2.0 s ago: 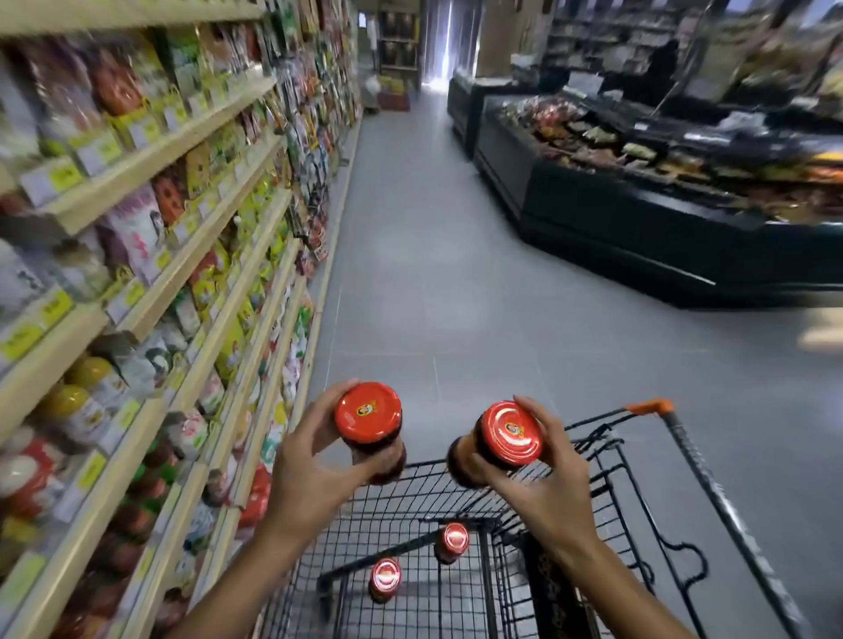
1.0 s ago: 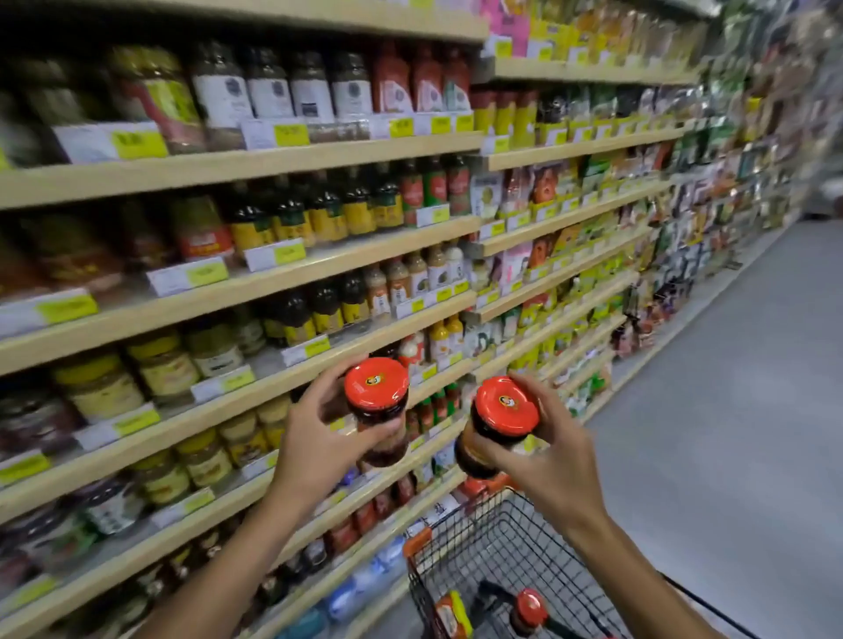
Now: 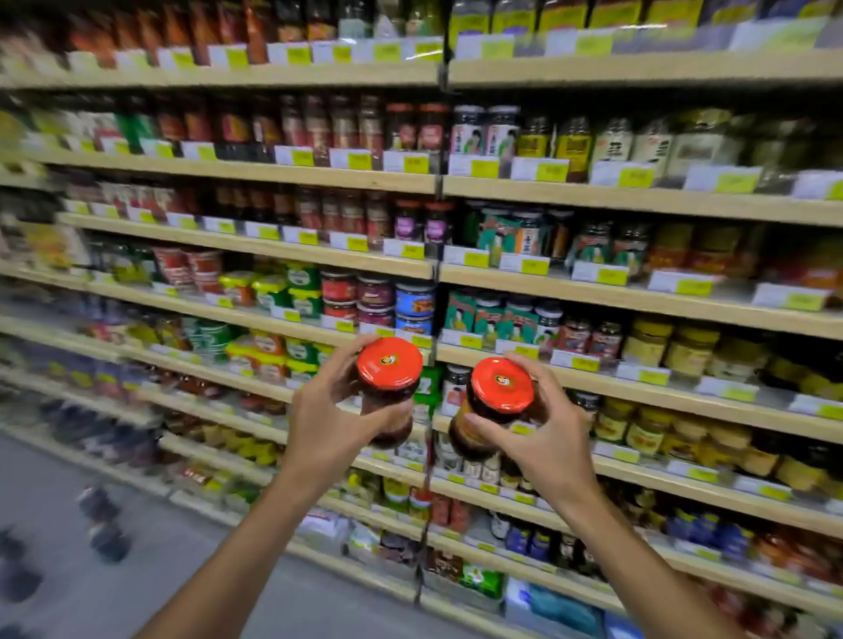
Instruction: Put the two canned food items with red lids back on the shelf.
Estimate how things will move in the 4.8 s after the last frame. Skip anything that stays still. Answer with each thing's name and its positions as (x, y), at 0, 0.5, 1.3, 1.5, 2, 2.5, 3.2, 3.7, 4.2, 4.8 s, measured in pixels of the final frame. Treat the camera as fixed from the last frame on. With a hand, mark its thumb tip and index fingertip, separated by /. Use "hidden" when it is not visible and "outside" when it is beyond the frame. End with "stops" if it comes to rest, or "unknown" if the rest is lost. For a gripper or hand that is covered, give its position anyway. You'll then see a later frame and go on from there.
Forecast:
red-lidded chili sauce jar: (389, 387) (269, 330) (87, 299) (59, 285) (103, 247) (110, 212) (87, 201) (83, 201) (80, 192) (126, 188)
red-lidded chili sauce jar: (493, 406) (374, 334) (204, 293) (173, 285) (183, 253) (171, 213) (172, 196) (195, 195) (216, 204) (204, 200)
left hand: (412, 410)/(383, 338) (293, 352)/(253, 290) (121, 320)/(84, 270) (97, 310)/(67, 262) (128, 268)/(109, 231) (133, 234)/(115, 198) (110, 223)/(94, 188) (108, 223)/(88, 186) (106, 211)/(84, 179) (150, 201)/(123, 180)
right hand: (468, 425)/(501, 357) (356, 353)/(380, 291) (184, 308)/(210, 259) (152, 298)/(180, 254) (165, 265)/(190, 230) (157, 226)/(178, 195) (163, 203)/(177, 180) (180, 200)/(201, 184) (197, 188)/(228, 192) (171, 216)/(199, 194)

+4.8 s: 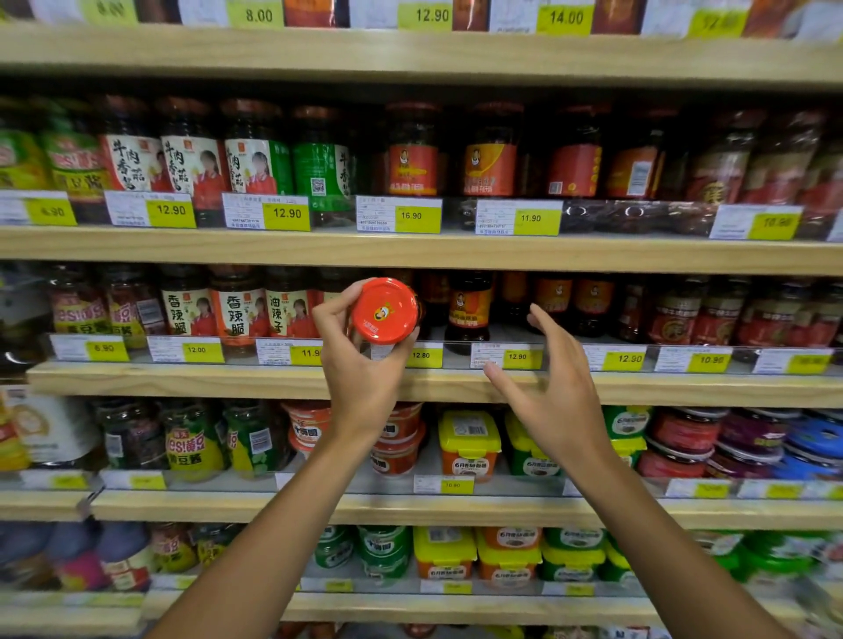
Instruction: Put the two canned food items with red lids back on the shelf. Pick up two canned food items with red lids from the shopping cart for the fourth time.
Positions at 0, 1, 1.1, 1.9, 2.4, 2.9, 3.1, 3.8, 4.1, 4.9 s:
red-lidded chili sauce jar: (387, 312) (411, 303) (411, 305) (438, 319) hidden hidden hidden hidden hidden hidden
left hand: (418, 332)/(359, 291) (431, 290)/(393, 280) (428, 306)/(389, 274) (725, 522)/(706, 457) outside unknown
right hand: (490, 362)/(536, 304) (504, 369)/(531, 314) (506, 373)/(529, 318) (793, 549)/(807, 476) outside unknown

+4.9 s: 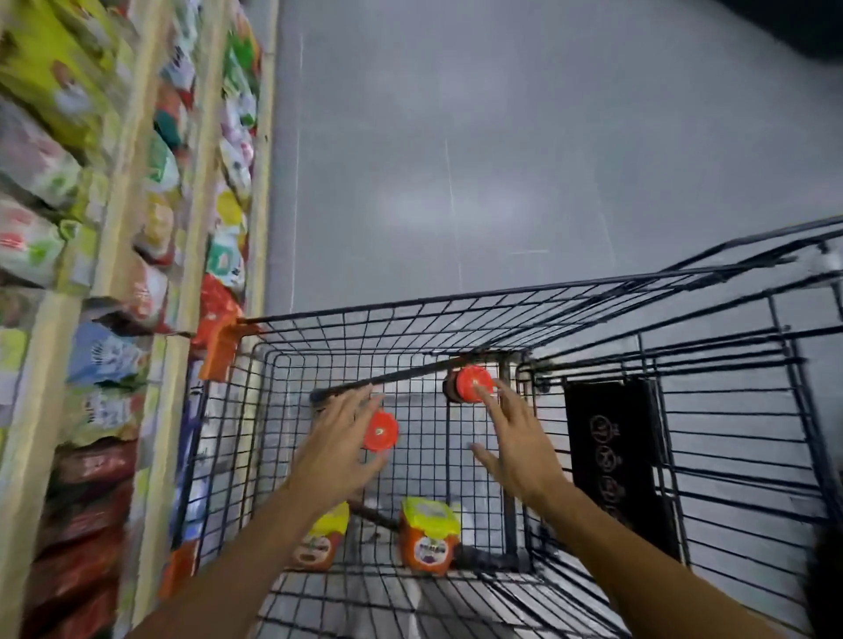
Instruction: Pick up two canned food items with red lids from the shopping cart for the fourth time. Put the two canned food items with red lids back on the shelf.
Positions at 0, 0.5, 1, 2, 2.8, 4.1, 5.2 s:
red-lidded chili sauce jar: (379, 430) (379, 430) (377, 433) (311, 483) hidden hidden hidden
red-lidded chili sauce jar: (469, 385) (468, 385) (472, 440) (603, 434) hidden hidden hidden
left hand: (392, 450)/(379, 391) (373, 460)/(364, 396) (372, 465)/(372, 402) (420, 562)/(268, 418) unknown
right hand: (468, 440)/(483, 381) (448, 401)/(473, 364) (452, 469)/(477, 417) (556, 547)/(627, 364) unknown

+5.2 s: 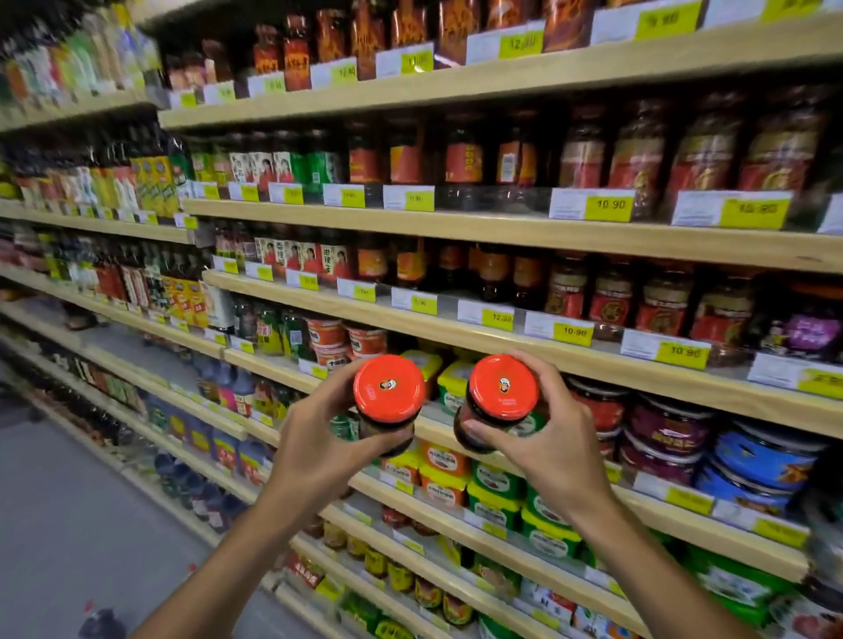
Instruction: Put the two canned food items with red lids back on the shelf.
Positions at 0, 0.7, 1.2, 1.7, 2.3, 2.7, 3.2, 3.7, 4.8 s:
red-lidded chili sauce jar: (389, 401) (388, 315) (365, 294) (365, 287) (373, 280) (384, 264) (415, 266) (441, 269) (453, 273)
red-lidded chili sauce jar: (497, 401) (467, 301) (474, 274) (497, 273) (499, 277) stops
left hand: (410, 443)/(382, 363) (391, 346)/(380, 288) (365, 327)/(357, 271) (367, 317)/(355, 261) (378, 308)/(365, 257) (394, 287)/(372, 241) (429, 284)/(402, 242) (456, 289)/(430, 256) (400, 259)/(408, 246)
right hand: (466, 434)/(507, 351) (439, 322)/(484, 268) (447, 285)/(493, 252) (465, 282)/(519, 251) (478, 250)/(517, 270) (480, 279)/(527, 264) (481, 294)/(537, 254) (489, 298)/(532, 263) (469, 265)/(485, 240)

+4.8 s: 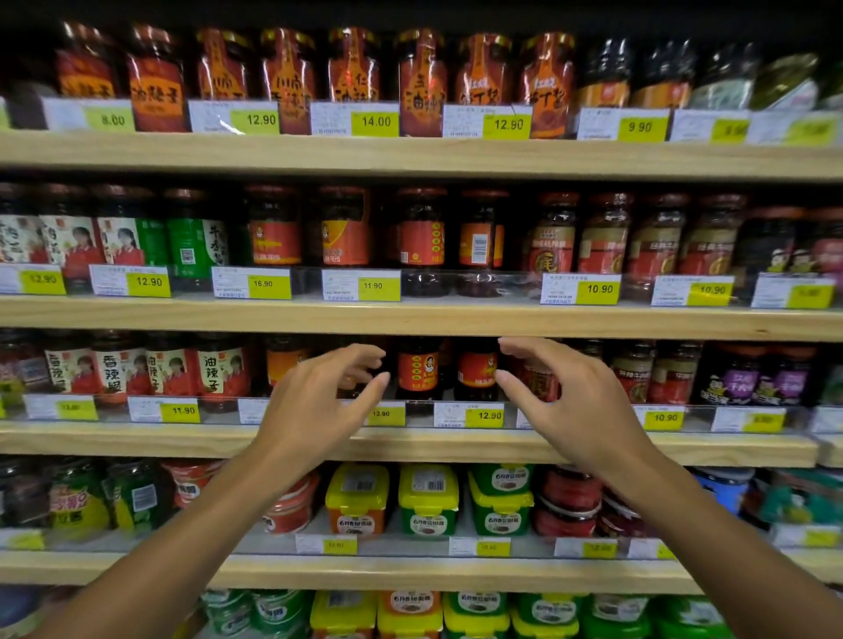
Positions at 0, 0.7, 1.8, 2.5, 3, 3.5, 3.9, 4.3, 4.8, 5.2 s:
red-lidded chili sauce jar: (338, 364) (338, 364) (338, 364) (338, 364) (338, 364) (341, 365) (355, 366) stops
left hand: (388, 375)/(384, 352) (446, 278)/(443, 252) (252, 274)/(261, 241) (245, 277)/(250, 239) (272, 400)/(266, 368) (298, 368)/(262, 357) (303, 379)/(274, 360) (277, 391)/(256, 346) (435, 497)/(442, 447) (659, 613)/(656, 545)
right hand: (502, 376)/(501, 340) (486, 283)/(485, 251) (327, 284)/(336, 240) (321, 280)/(340, 236) (348, 411)/(360, 373) (321, 373)/(365, 383) (331, 374)/(366, 381) (341, 398)/(380, 348) (494, 494)/(513, 437) (722, 627)/(734, 562)

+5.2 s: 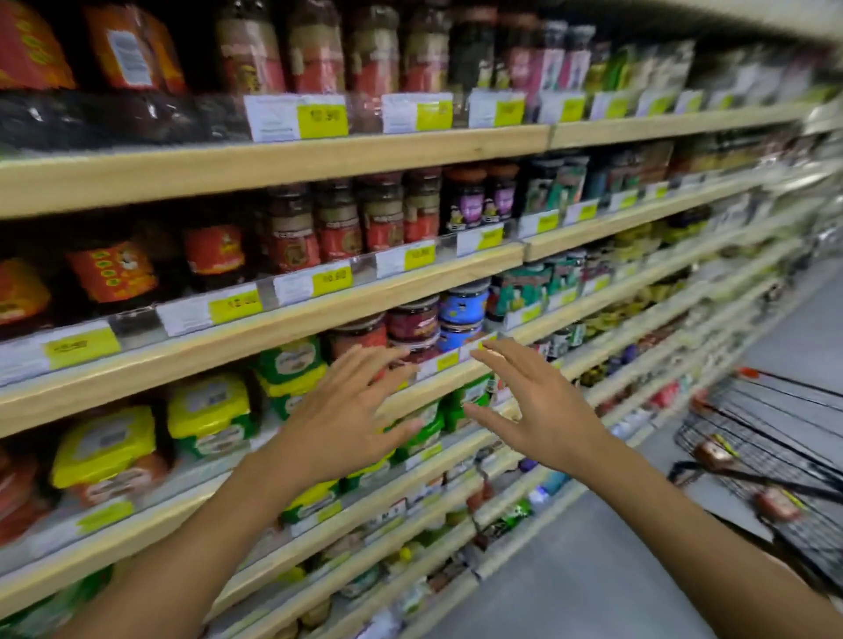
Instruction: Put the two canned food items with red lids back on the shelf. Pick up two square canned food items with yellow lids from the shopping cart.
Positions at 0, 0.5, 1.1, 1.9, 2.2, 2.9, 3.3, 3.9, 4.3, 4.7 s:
square orange tub with yellow lid: (715, 453) (715, 453) (715, 453) (715, 453) (715, 453) (715, 453) (715, 453) (725, 455) (738, 461) (784, 392)
square orange tub with yellow lid: (778, 503) (778, 503) (778, 503) (778, 503) (778, 503) (778, 503) (778, 503) (779, 501) (782, 501) outside
left hand: (423, 416)/(421, 364) (651, 396)/(644, 354) (766, 391)/(767, 366) (819, 343)/(821, 325) (825, 329)/(820, 312) (776, 395)/(778, 390) (726, 442)/(743, 440) (707, 452)/(740, 451) (720, 458)/(750, 455) (774, 399)/(784, 381)
right hand: (468, 403)/(474, 353) (692, 403)/(690, 366) (801, 406)/(808, 380) outside outside outside (803, 495)/(811, 485) (777, 510)/(789, 492) (777, 511)/(788, 493) outside

